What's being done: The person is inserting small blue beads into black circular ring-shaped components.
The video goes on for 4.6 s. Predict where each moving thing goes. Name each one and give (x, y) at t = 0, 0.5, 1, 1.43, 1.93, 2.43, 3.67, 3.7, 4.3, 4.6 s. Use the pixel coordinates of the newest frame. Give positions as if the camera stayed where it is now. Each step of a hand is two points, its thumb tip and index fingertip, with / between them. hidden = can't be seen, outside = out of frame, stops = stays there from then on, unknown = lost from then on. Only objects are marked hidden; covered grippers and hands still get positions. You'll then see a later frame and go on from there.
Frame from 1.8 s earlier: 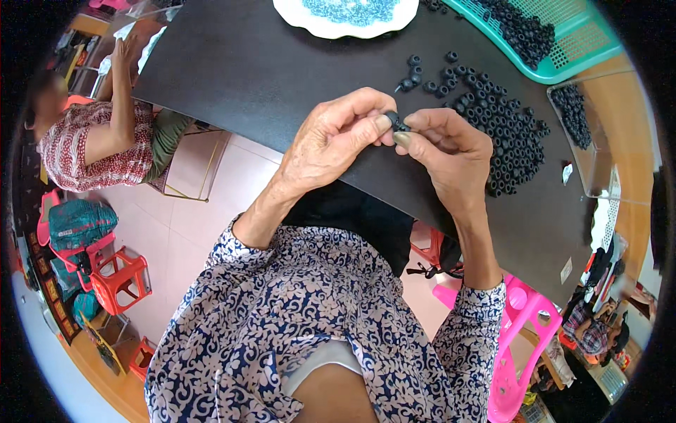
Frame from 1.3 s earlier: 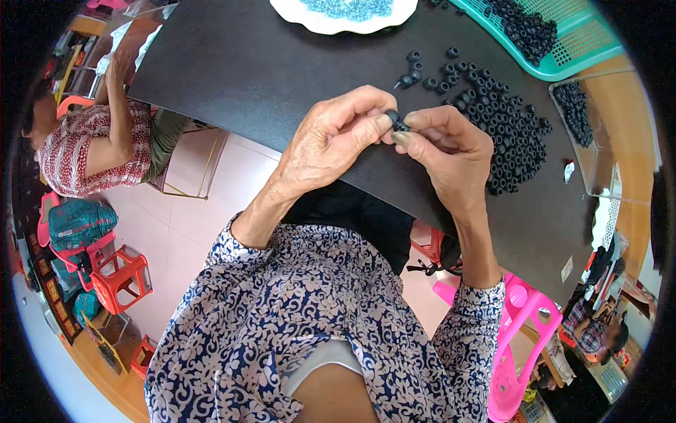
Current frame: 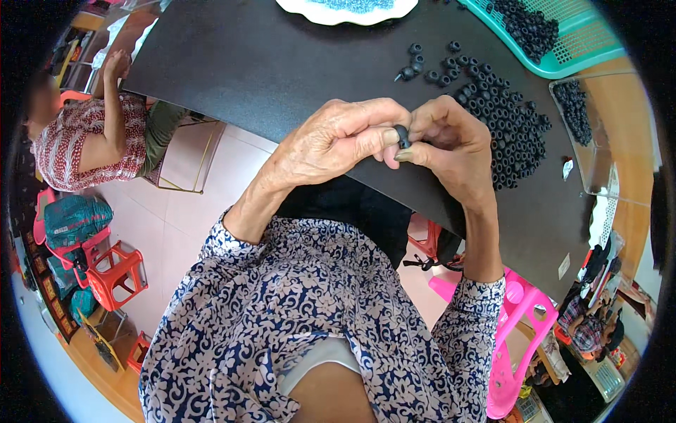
black ring: (400, 135) (401, 138) (407, 126) (521, 110) hidden hidden hidden hidden hidden hidden
black ring: hidden hidden hidden hidden hidden (510, 100) (417, 108) (416, 108) (402, 116) (410, 113)
left hand: (399, 137)/(407, 131) (399, 139)/(407, 138) (400, 121)/(406, 130) (380, 117)/(389, 121) (385, 122)/(392, 126) (387, 127)/(394, 129) (413, 116)/(417, 101) (411, 116)/(416, 102) (397, 128)/(405, 111) (403, 115)/(414, 110)
right hand: (400, 150)/(415, 132) (400, 148)/(419, 128) (400, 141)/(411, 115) (524, 114)/(526, 106) (537, 89)/(533, 85) (517, 104)/(520, 91) (429, 125)/(432, 107) (428, 126)/(432, 107) (415, 130)/(413, 112) (423, 124)/(420, 113)

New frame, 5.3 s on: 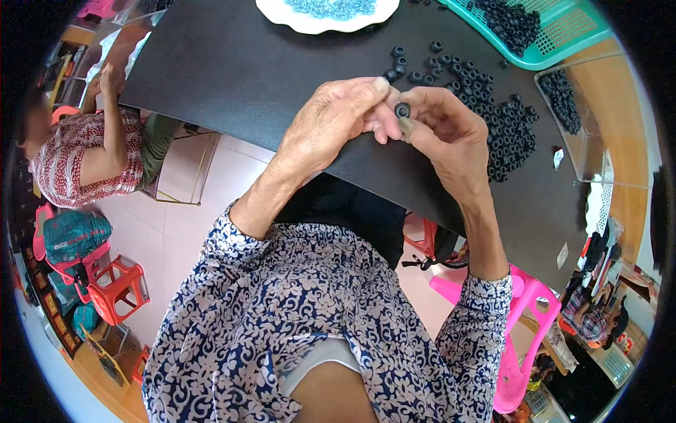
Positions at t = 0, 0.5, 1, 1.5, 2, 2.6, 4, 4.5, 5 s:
black ring: (402, 110) (401, 115) (532, 90) hidden hidden hidden hidden hidden hidden
black ring: hidden hidden hidden hidden hidden hidden (470, 118) (433, 123) (426, 113)
left hand: (384, 84)/(401, 108) (394, 110)/(402, 114) (376, 117)/(386, 131) (370, 123)/(384, 136) (366, 118)/(380, 130) (372, 116)/(385, 128) (425, 136)/(436, 142) (420, 118)/(435, 117) (418, 115)/(423, 110)
right hand: (404, 124)/(403, 99) (399, 130)/(402, 105) (531, 92)/(535, 88) (518, 83)/(522, 79) (553, 103)/(548, 109) (518, 126)/(515, 121) (477, 133)/(477, 114) (440, 139)/(440, 114) (438, 126)/(439, 114)

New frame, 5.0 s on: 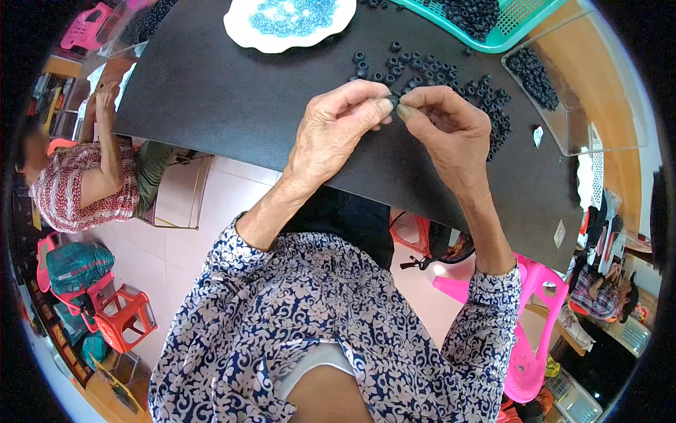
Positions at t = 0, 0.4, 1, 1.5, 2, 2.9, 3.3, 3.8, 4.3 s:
black ring: (393, 103) (389, 101) (388, 104) (384, 102) (384, 103) (353, 99) (337, 99) (347, 105) (347, 112)
left hand: (385, 105)/(391, 102) (382, 103)/(389, 99) (381, 107)/(387, 102) (376, 101)/(385, 97) (378, 104)/(386, 102) (338, 96)/(357, 94) (330, 101)/(341, 101) (342, 112)/(345, 109) (342, 118)/(340, 113)
right hand: (406, 113)/(405, 101) (406, 117)/(406, 104) (400, 116)/(398, 108) (406, 123)/(403, 117) (395, 118)/(396, 103) (373, 115)/(368, 86) (356, 102)/(344, 83) outside (305, 4)/outside

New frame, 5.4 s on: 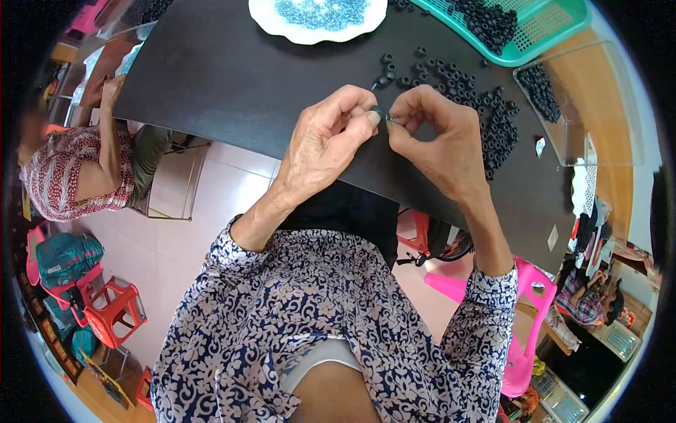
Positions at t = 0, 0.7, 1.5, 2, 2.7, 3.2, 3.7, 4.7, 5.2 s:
black ring: (376, 112) (381, 112) (381, 114) (380, 116) (383, 116) (386, 120) (385, 120) (390, 127) (394, 130)
left hand: (374, 118)/(374, 115) (374, 109)/(385, 113) (374, 110)/(382, 116) (376, 114)/(382, 117) (378, 114)/(385, 115) (381, 118)/(387, 120) (382, 121)/(387, 118) (388, 130)/(390, 125) (390, 131)/(393, 125)
right hand: (397, 128)/(401, 117) (416, 110)/(413, 100) (442, 108)/(439, 97) (429, 91)/(423, 77) (402, 136)/(406, 122) (404, 138)/(406, 123) (405, 139)/(408, 125) (402, 148)/(405, 133) (400, 149)/(408, 131)

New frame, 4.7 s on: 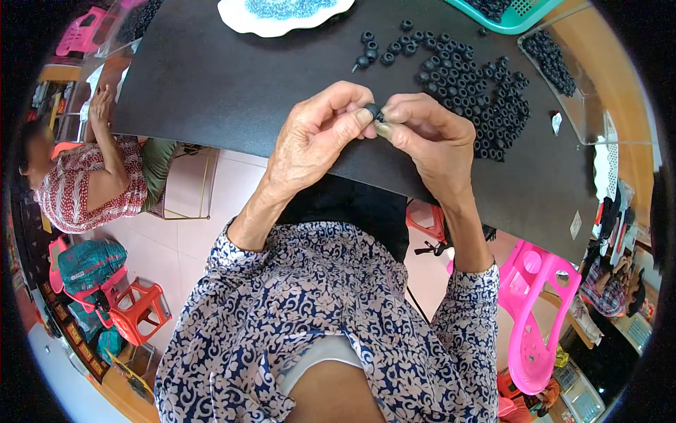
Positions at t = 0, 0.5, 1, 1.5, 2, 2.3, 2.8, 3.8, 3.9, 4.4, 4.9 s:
black ring: (372, 111) (376, 114) (380, 125) (380, 129) (374, 117) (386, 120) (498, 65) hidden hidden hidden hidden
left hand: (369, 115)/(374, 109) (371, 116)/(377, 109) (376, 120)/(385, 124) (377, 129)/(387, 125) (370, 117)/(384, 121) (376, 117)/(385, 125) (362, 113)/(370, 123) (371, 128)/(379, 128) (371, 127)/(379, 128) (367, 135)/(375, 133) (347, 134)/(357, 130)
right hand: (388, 133)/(388, 116) (386, 135)/(391, 114) (387, 148)/(391, 111) (384, 148)/(395, 119) (383, 145)/(390, 110) (383, 142)/(383, 109) (502, 71)/(498, 60) (471, 101)/(464, 91) (474, 100)/(467, 89) (409, 105)/(397, 88) (380, 50)/(375, 38)

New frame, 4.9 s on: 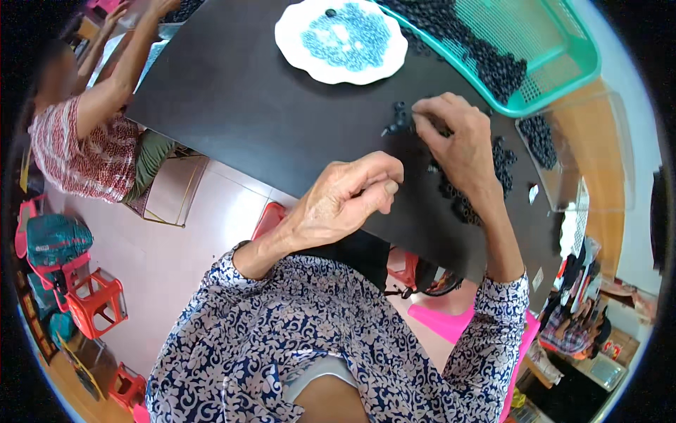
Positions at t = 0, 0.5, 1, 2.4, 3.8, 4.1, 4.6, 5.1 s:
small blue bead: hidden hidden hidden (358, 34) (446, 99) (478, 132) (479, 141) (462, 145)
left hand: (390, 184)/(395, 181) (385, 176)/(390, 170) (390, 178)/(391, 167) (393, 178)/(398, 166) (397, 161)/(400, 162) (421, 129)/(424, 122) (420, 127)/(427, 113) (444, 149)/(448, 136)
right hand: (422, 119)/(422, 108) (371, 30)/(364, 24) (368, 26)/(365, 21) (369, 32)/(367, 29) (457, 104)/(449, 95) (482, 141)/(482, 130) (482, 150)/(486, 139) (465, 158)/(469, 146)

